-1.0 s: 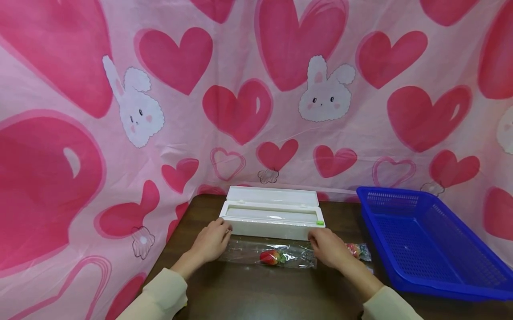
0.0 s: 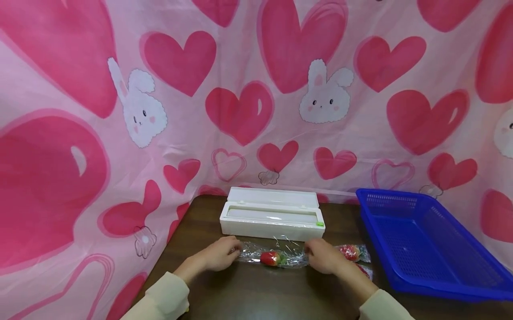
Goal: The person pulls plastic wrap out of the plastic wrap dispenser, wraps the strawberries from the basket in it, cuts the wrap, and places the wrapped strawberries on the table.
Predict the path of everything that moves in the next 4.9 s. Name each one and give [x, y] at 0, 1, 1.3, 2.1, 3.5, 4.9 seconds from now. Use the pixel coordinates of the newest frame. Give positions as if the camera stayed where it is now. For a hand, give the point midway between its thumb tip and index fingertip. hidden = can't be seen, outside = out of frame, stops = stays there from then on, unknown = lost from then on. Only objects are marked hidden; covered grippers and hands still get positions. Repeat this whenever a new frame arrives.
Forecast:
red strawberry: [273, 259] [273, 260] [274, 263] [273, 262] [272, 243] hidden
clear plastic wrap sheet: [273, 254] [269, 256] [271, 258] [271, 258] [272, 241] [272, 243]
left hand: [240, 255] [230, 263] [230, 265] [229, 262] [243, 249] [322, 226]

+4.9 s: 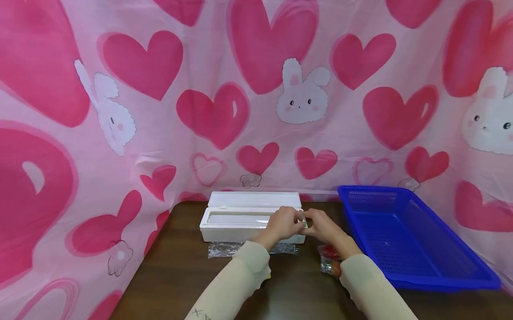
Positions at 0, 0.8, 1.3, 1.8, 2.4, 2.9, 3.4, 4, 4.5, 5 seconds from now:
red strawberry: hidden [252, 247] [252, 247] [252, 247] [252, 247] [252, 247] [254, 248] [253, 256] [256, 274] [259, 280]
clear plastic wrap sheet: [229, 250] [229, 250] [229, 250] [229, 250] [229, 250] [229, 250] [243, 249] [239, 259] [239, 274] [245, 281]
green slide cutter tab: [302, 223] hidden hidden hidden [204, 223] stops
left hand: [304, 226] [303, 225] [289, 225] [208, 223] [208, 231] [205, 224] [221, 258] [213, 265] [212, 286] [212, 288]
right hand: [297, 229] [298, 230] [296, 225] [296, 223] [296, 224] [302, 223] [290, 255] [292, 266] [298, 286] [303, 290]

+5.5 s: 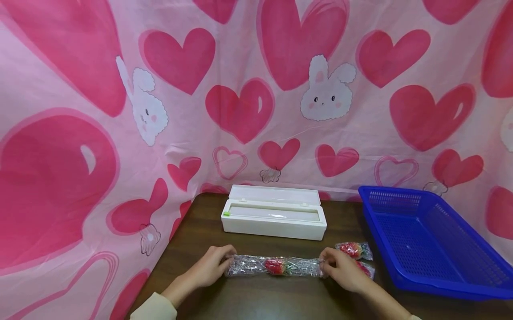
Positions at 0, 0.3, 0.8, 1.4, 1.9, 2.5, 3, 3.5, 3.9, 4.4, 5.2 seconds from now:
red strawberry: [277, 266] [278, 262] [277, 261] [279, 261] [279, 261] [277, 260] [274, 260] [273, 257] stops
clear plastic wrap sheet: [276, 266] [276, 261] [276, 260] [275, 261] [279, 261] [271, 260] [270, 260] [269, 256] stops
left hand: [235, 262] [237, 258] [243, 250] [233, 265] [246, 265] [251, 260] [264, 264] [269, 260] [274, 254] stops
right hand: [320, 269] [317, 262] [312, 250] [317, 262] [313, 266] [284, 261] [276, 267] [274, 265] [276, 262] [274, 262] [272, 261]

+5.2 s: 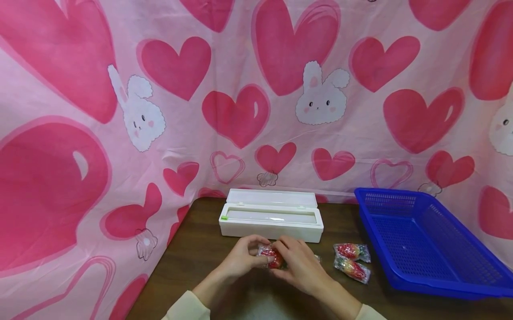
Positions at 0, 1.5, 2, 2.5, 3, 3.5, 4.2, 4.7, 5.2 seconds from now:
red strawberry: [272, 257] [271, 260] [273, 259] [272, 256] [273, 259] [274, 263] [274, 264] [275, 266] [287, 265]
clear plastic wrap sheet: [269, 255] [272, 260] [274, 259] [274, 256] [274, 259] [275, 262] [275, 264] [275, 266] [287, 265]
left hand: [272, 255] [269, 260] [270, 258] [269, 255] [271, 256] [273, 259] [272, 270] stops
right hand: [269, 264] [284, 261] [276, 259] [277, 254] [278, 264] [279, 269] [280, 272] [280, 274] [295, 273]

